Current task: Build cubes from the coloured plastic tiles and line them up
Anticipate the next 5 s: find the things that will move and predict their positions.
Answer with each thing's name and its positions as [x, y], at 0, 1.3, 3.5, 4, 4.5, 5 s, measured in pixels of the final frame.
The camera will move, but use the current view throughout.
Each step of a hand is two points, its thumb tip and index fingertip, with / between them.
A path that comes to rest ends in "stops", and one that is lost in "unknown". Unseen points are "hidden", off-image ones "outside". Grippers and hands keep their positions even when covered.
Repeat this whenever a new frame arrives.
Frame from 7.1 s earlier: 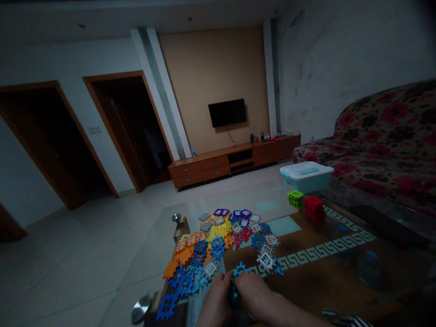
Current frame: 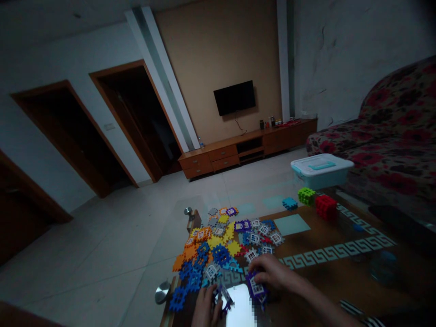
stack of purple window tiles: [224, 299] [246, 297] hidden hidden [246, 287] [245, 288]
left hand: [218, 301]/[219, 287] [240, 316]/[238, 277] unknown
right hand: [259, 283]/[248, 277] [263, 290]/[248, 269] [245, 293]/[237, 289] [249, 268]/[243, 269] [257, 251]/[251, 251] [248, 247]/[242, 236]

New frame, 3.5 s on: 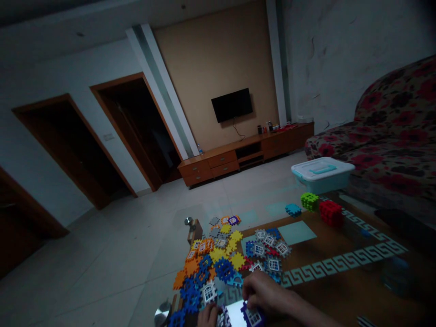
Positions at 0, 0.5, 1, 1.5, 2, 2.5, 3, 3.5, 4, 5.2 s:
right hand: [252, 312]/[244, 308] [256, 283]/[249, 285] [263, 264]/[256, 263] [253, 259]/[246, 247] [253, 253]/[248, 242] [250, 244]/[248, 245] [265, 280]/[256, 269] [259, 303]/[249, 292] [262, 299]/[253, 299] [270, 267]/[256, 250]

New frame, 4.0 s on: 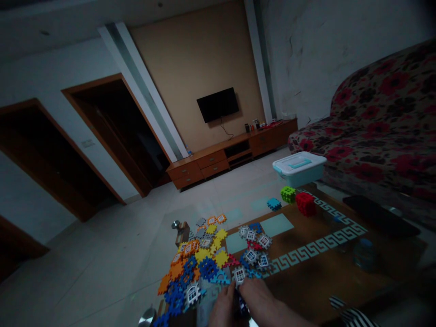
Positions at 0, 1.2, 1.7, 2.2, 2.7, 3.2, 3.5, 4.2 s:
stack of purple window tiles: [239, 306] hidden hidden hidden hidden [199, 313] stops
stack of grey window tiles: hidden hidden hidden [239, 296] [236, 294] [239, 306] [237, 306] [238, 302]
right hand: [243, 294]/[235, 295] [252, 263]/[239, 247] [246, 268]/[235, 249] [257, 268]/[244, 256] [265, 269]/[250, 252] [252, 257]/[248, 256] [244, 283]/[236, 280] [255, 249]/[253, 244]

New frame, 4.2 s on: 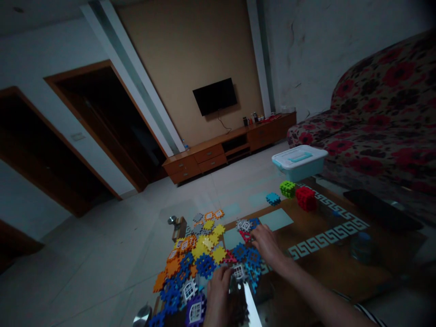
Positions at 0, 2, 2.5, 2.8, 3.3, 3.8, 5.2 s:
left hand: [230, 300]/[234, 272] [232, 324]/[236, 278] [201, 285]/[203, 259] [221, 251]/[227, 231] [235, 232]/[239, 222] [221, 307]/[232, 271] [235, 317]/[237, 275]
right hand: [254, 245]/[251, 241] [238, 233]/[239, 227] [232, 315]/[221, 295] [239, 302]/[230, 279] [251, 258]/[243, 249] [249, 269]/[242, 262] [259, 279]/[249, 256]

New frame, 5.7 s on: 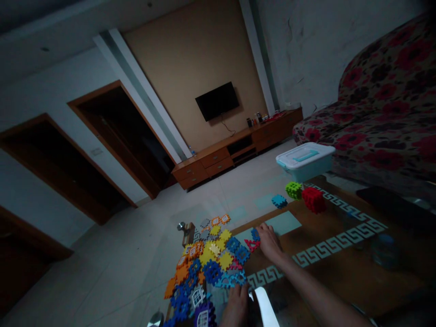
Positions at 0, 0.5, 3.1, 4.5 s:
stack of purple window tiles: [204, 317] hidden [242, 275] [261, 207]
stack of grey window tiles: [253, 307] hidden [293, 213] [293, 213]
blue square tile: [256, 234] [245, 246] stops
right hand: [257, 239]/[251, 235] [288, 211]/[280, 205] [260, 249]/[254, 247] [257, 251]/[251, 252]

